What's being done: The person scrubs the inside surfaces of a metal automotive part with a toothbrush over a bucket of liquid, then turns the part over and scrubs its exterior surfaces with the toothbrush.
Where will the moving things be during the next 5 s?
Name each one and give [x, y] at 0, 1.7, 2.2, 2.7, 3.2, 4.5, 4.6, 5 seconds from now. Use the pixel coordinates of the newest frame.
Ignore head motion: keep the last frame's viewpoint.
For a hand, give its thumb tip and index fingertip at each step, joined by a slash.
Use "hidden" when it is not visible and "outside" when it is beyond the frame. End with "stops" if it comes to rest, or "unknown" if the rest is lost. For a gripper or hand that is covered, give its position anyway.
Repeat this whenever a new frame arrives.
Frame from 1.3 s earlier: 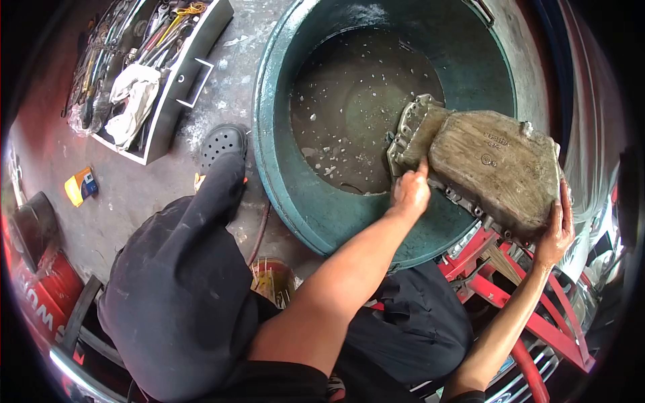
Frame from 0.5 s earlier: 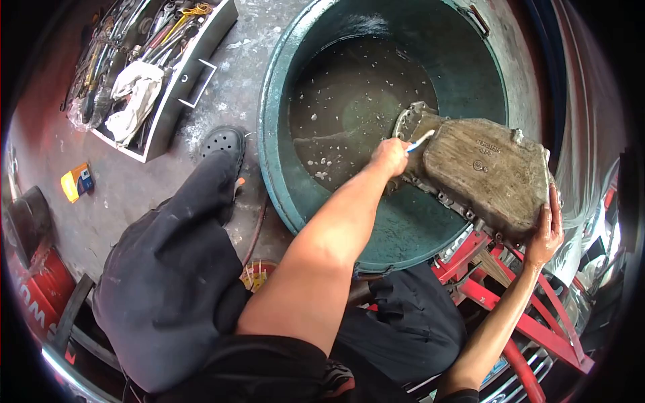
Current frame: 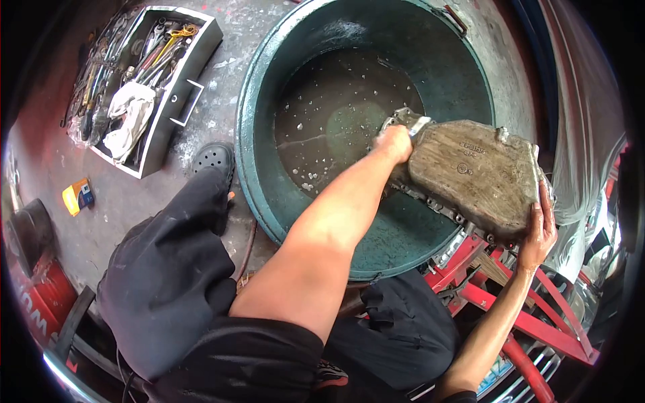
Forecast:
metal engine oil pan: [468, 175] [477, 162] [475, 164] [479, 160] [484, 157] [482, 161] stops
white and blue toothbrush: [416, 127] [348, 91] [406, 97] [426, 119] [426, 123] [498, 168] [495, 166] [430, 140]
left hand: [410, 142]/[412, 137] [356, 100]/[355, 102] [404, 109]/[397, 116] [412, 129]/[403, 135] [406, 127]/[402, 133] [482, 181]/[485, 159] [481, 184]/[485, 161] [424, 162]/[412, 166]
right hand: [539, 204]/[543, 183] [557, 223]/[573, 210] [557, 223]/[569, 212] [574, 196]/[562, 198] [575, 191]/[566, 190] [571, 194]/[560, 199] [571, 197]/[561, 199] [571, 202]/[563, 199]

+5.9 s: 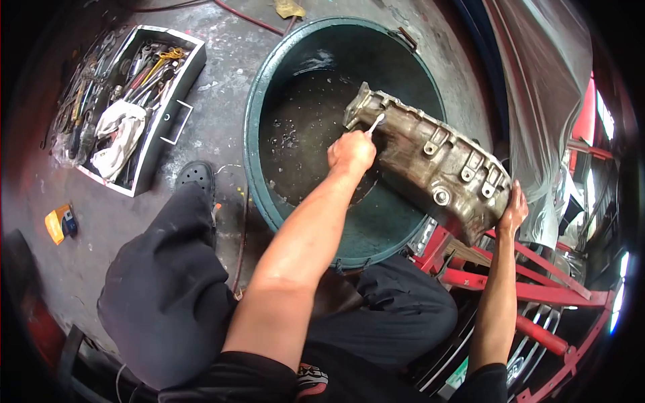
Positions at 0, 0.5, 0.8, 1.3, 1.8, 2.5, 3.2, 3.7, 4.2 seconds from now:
metal engine oil pan: [433, 161] [434, 165] [433, 163] [435, 164] [433, 168] [434, 153] [456, 162] [460, 176] [462, 173]
white and blue toothbrush: [374, 125] [380, 119] [380, 122] [283, 115] [355, 117] [335, 122] [341, 110] [346, 102] [324, 128]
left hand: [386, 138]/[376, 151] [387, 132]/[374, 145] [385, 135]/[373, 147] [290, 122]/[288, 126] [350, 123]/[343, 133] [332, 126]/[324, 132] [288, 117]/[282, 120] [341, 121]/[348, 128] [320, 129]/[319, 140]
right hand: [517, 183]/[511, 185] [517, 182]/[510, 187] [517, 180]/[510, 184] [516, 181]/[508, 192] [516, 179]/[509, 188] [510, 143]/[508, 144] [512, 156]/[512, 152] [513, 170]/[508, 176] [509, 171]/[510, 165]

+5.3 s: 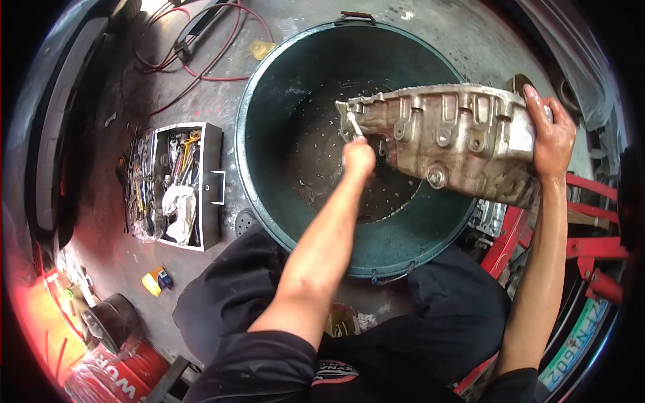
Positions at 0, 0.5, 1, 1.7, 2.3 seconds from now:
metal engine oil pan: [445, 139] [445, 140] [450, 135] [450, 130] [455, 124]
white and blue toothbrush: [356, 126] [368, 131] [395, 133] [358, 134] [349, 111]
left hand: [361, 139]/[368, 153] [369, 145]/[372, 156] [386, 148]/[388, 162] [371, 148]/[373, 158] [348, 130]/[348, 140]
right hand: [532, 105]/[524, 85] [541, 111]/[534, 90] [548, 105]/[545, 92] [547, 99]/[545, 99] [554, 111]/[551, 96]

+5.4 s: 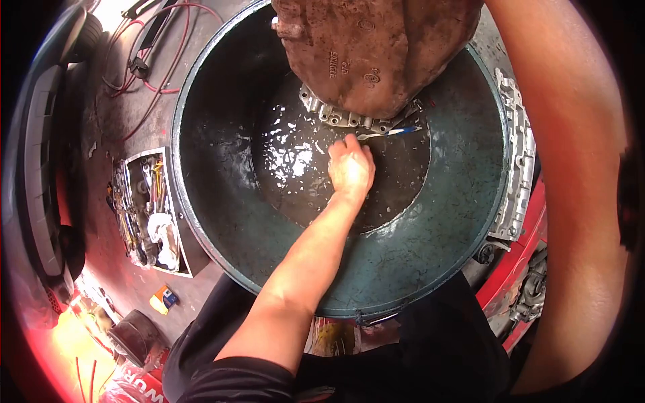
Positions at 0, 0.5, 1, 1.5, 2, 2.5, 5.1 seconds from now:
metal engine oil pan: hidden hidden [365, 55] [355, 27] [355, 27] [355, 27] [371, 48]
white and blue toothbrush: hidden hidden [342, 180] hidden hidden hidden [314, 114]

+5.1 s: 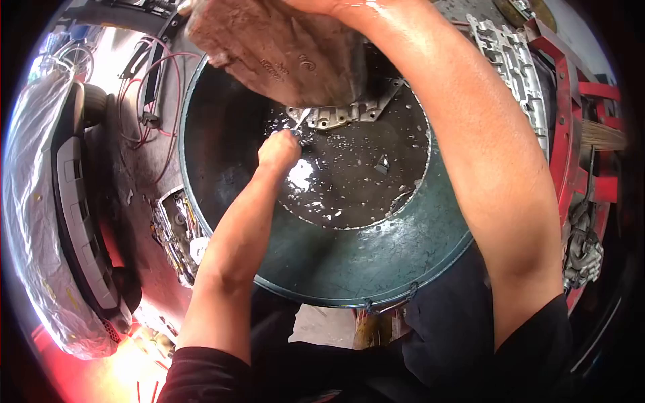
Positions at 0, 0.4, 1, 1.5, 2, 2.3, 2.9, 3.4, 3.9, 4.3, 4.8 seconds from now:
metal engine oil pan: [282, 58] [287, 54] [282, 45] [305, 30] [313, 29] [288, 39] [298, 98] [391, 78] [340, 50] [346, 49] [346, 46]
white and blue toothbrush: [300, 121] [286, 126] [362, 135] [356, 106] [365, 104] [345, 157] [268, 161] [296, 142] [291, 141] [242, 127] [248, 121]
left hand: [294, 139]/[288, 144] [297, 140]/[288, 139] [358, 160]/[353, 157] [352, 134]/[345, 136] [368, 135]/[357, 145] [342, 187]/[331, 194] [282, 180]/[284, 179] [308, 147]/[316, 146] [296, 175]/[324, 173] [272, 160]/[278, 155] [267, 141]/[280, 132]
right hand: outside outside outside outside outside outside [132, 82]/outside outside outside outside outside

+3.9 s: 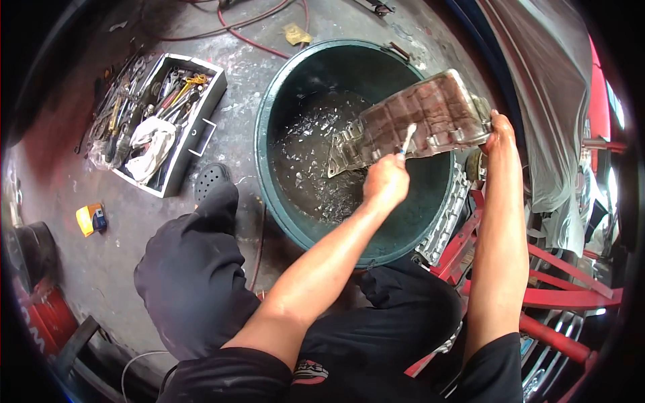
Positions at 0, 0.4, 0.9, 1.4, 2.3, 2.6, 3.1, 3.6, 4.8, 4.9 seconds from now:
metal engine oil pan: [415, 123] [414, 124] [415, 123] [399, 121] [408, 147] [408, 149] [411, 147] [413, 151] [410, 149] [416, 153]
white and blue toothbrush: [407, 141] [393, 112] [383, 109] [358, 111] [371, 163] [361, 155] [367, 151] [373, 137] [441, 138] [406, 130]
left hand: [400, 154]/[394, 164] [396, 139]/[393, 139] [391, 128]/[388, 129] [362, 122]/[363, 125] [374, 183]/[372, 180] [366, 173]/[364, 172] [373, 166]/[370, 167] [380, 153]/[378, 154] [437, 164]/[434, 164] [418, 154]/[413, 157]
right hand: [491, 106]/[484, 109] [493, 114]/[481, 114] [494, 115]/[483, 116] [442, 99]/[459, 76] [461, 147]/[483, 122] [461, 152]/[483, 127] [462, 150]/[484, 125] [464, 158]/[486, 134] [465, 168]/[490, 139] [467, 172]/[492, 143]

